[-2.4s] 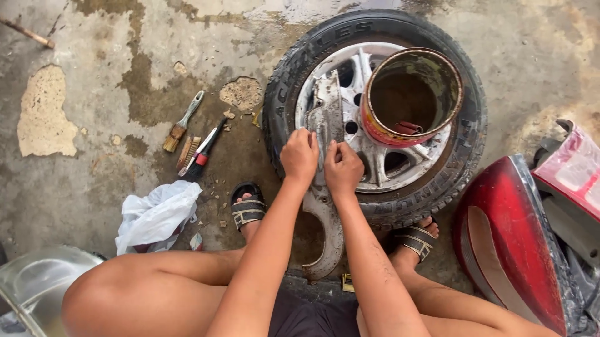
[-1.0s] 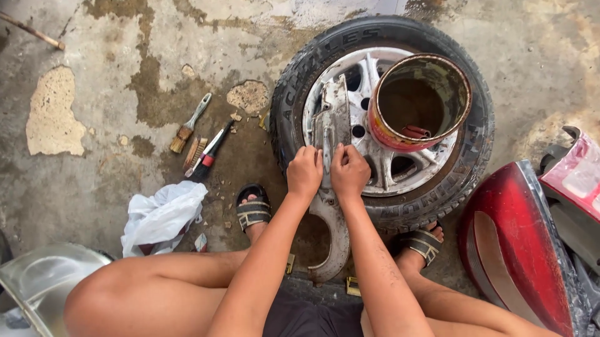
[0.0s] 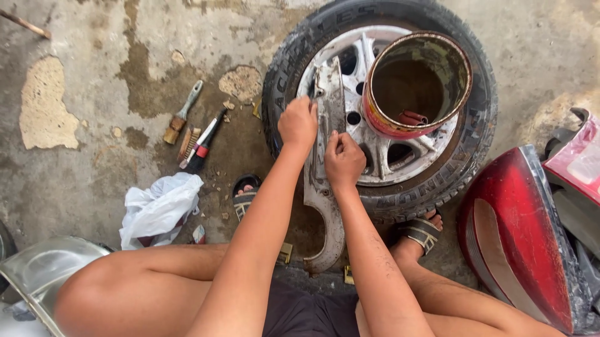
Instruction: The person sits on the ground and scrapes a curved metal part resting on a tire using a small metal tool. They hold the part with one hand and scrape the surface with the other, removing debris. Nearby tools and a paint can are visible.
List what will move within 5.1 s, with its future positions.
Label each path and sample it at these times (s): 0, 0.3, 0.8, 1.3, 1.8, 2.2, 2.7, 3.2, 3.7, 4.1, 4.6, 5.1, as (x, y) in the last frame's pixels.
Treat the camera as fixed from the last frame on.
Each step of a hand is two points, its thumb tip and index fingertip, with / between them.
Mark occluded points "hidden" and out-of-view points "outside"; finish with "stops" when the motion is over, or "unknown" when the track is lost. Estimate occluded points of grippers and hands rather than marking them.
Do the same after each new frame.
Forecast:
curved silver metal chain guard: (320, 167) (321, 172) (310, 184) (314, 196) (323, 183) (326, 176) (326, 172) (326, 170) (327, 169) (329, 170) (330, 176) (303, 155)
reddish-brown sandpaper piece: hidden hidden (285, 180) (301, 174) (345, 171) (349, 159) (345, 138) (345, 156) (339, 105) (347, 155) (400, 198) (417, 202)
left hand: (315, 106)/(309, 115) (314, 163)/(307, 170) (281, 157)/(280, 154) (296, 157)/(299, 152) (308, 163)/(307, 149) (321, 166)/(318, 148) (319, 168)/(314, 142) (315, 164)/(313, 142) (316, 162)/(312, 139) (319, 164)/(313, 142) (351, 167)/(318, 135) (324, 161)/(301, 116)
right hand: (339, 133)/(332, 150) (338, 134)/(334, 150) (308, 148)/(307, 148) (289, 171)/(293, 156) (345, 150)/(343, 157) (340, 158)/(345, 158) (329, 139)/(339, 144) (334, 155)/(345, 163) (330, 105)/(339, 110) (334, 155)/(345, 162) (400, 181)/(402, 187) (422, 184)/(421, 194)

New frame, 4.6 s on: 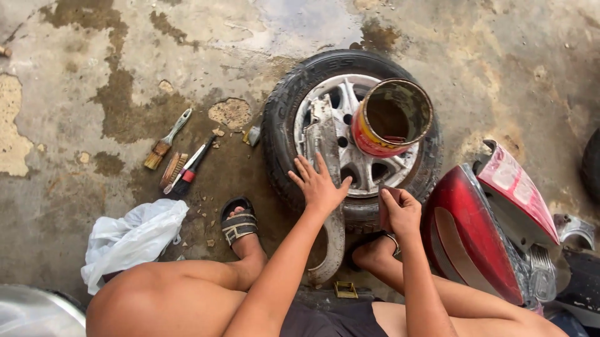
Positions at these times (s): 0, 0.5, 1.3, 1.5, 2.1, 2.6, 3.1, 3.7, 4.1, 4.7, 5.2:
curved silver metal chain guard: (328, 190) (303, 172) (288, 177) (264, 177) (263, 191) (288, 201) (291, 201) (280, 205) stops
reddish-brown sandpaper piece: (386, 206) (401, 208) (410, 204) (406, 202) (392, 203) (373, 208) (352, 206) (345, 180) (341, 187) (334, 175) (338, 180)
left hand: (350, 179)/(317, 154) (323, 176)/(304, 137) (295, 203)/(314, 153) (272, 200)/(290, 153) (276, 216)/(302, 172) (297, 224)/(324, 185) (329, 188)/(320, 186) (329, 199)/(326, 169) (331, 199)/(323, 158) stops
right hand: (385, 192)/(387, 197) (404, 192)/(403, 201) (419, 186)/(416, 192) (416, 185)/(414, 190) (399, 187)/(397, 193) (378, 190)/(377, 199) (352, 191)/(353, 196) (341, 175)/(344, 189) (336, 183)/(342, 194) (328, 172)/(335, 176) (330, 177)/(338, 180)

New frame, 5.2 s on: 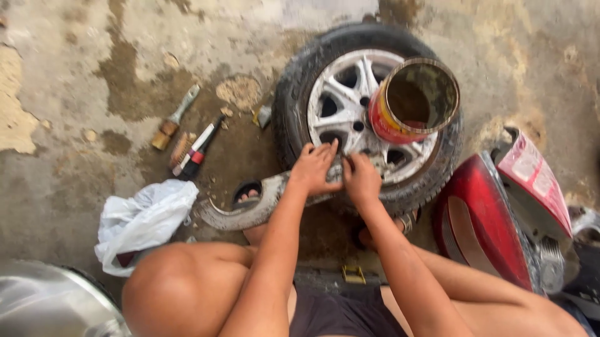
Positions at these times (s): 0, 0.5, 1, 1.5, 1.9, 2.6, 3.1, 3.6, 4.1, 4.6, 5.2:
reddish-brown sandpaper piece: (350, 164) (357, 173) (349, 158) (349, 160) (350, 162) (352, 152) (357, 157) (358, 163) (356, 174) stops
left hand: (343, 187)/(337, 141) (339, 171)/(339, 140) (336, 162)/(337, 149) (337, 161)/(336, 155) stops
right hand: (342, 161)/(350, 165) (352, 174)/(358, 176) (345, 155)/(351, 157) (346, 156)/(354, 159) (346, 160)/(354, 163) (347, 150)/(355, 152) (353, 154)/(359, 156) (353, 163)/(359, 166) (349, 171)/(356, 177) (349, 175)/(354, 182) (346, 174)/(353, 182)

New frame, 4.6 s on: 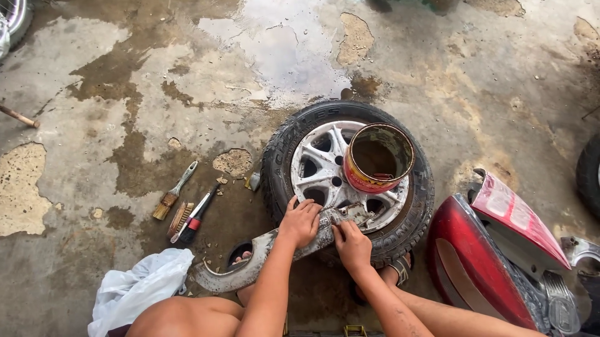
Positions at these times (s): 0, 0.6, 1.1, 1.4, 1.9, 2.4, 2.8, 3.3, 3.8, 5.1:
reddish-brown sandpaper piece: (338, 230) (338, 227) (342, 227) (332, 213) (330, 214) (329, 212) (333, 216) stops
right hand: (335, 226)/(341, 233) (332, 226)/(340, 232) (336, 225)/(345, 232) (327, 209)/(333, 215) (328, 212)/(333, 219) (325, 208)/(332, 217) (329, 213)/(336, 223) (326, 209)/(333, 218) (327, 211)/(333, 219) (331, 217)/(337, 226)

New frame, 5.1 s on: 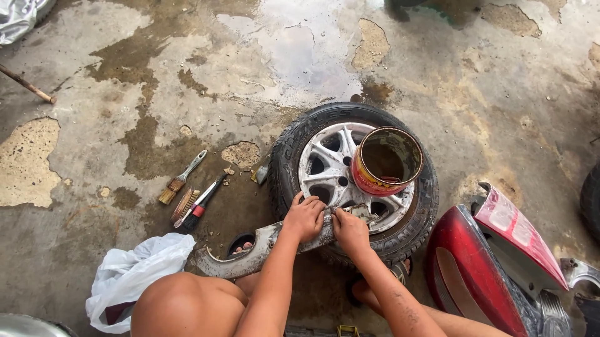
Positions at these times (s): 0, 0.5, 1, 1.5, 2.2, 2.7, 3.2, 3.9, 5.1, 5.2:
left hand: (325, 213)/(324, 207) (324, 213)/(324, 207) (324, 212)/(325, 205) (325, 211)/(325, 204) (329, 214)/(331, 199) (323, 255)/(324, 200) stops

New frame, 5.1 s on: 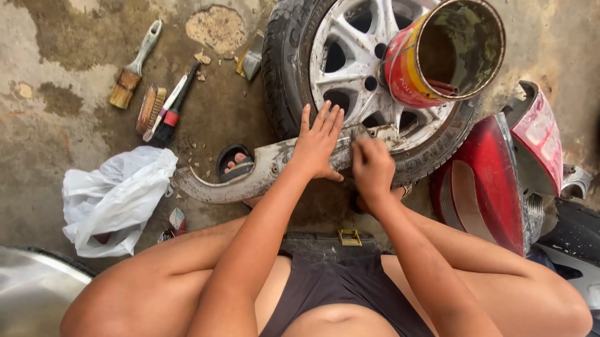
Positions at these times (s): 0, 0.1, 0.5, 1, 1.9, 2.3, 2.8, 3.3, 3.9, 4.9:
reddish-brown sandpaper piece: (359, 140) (364, 140) (381, 137) (403, 134) (375, 137) (378, 136) (383, 136) stops
right hand: (352, 144)/(355, 143) (360, 141)/(364, 141) (361, 148)/(361, 152) (397, 130)/(398, 133) (369, 137)/(372, 134) (381, 134)/(383, 130) (380, 134)/(382, 131) (383, 129)/(383, 135) stops

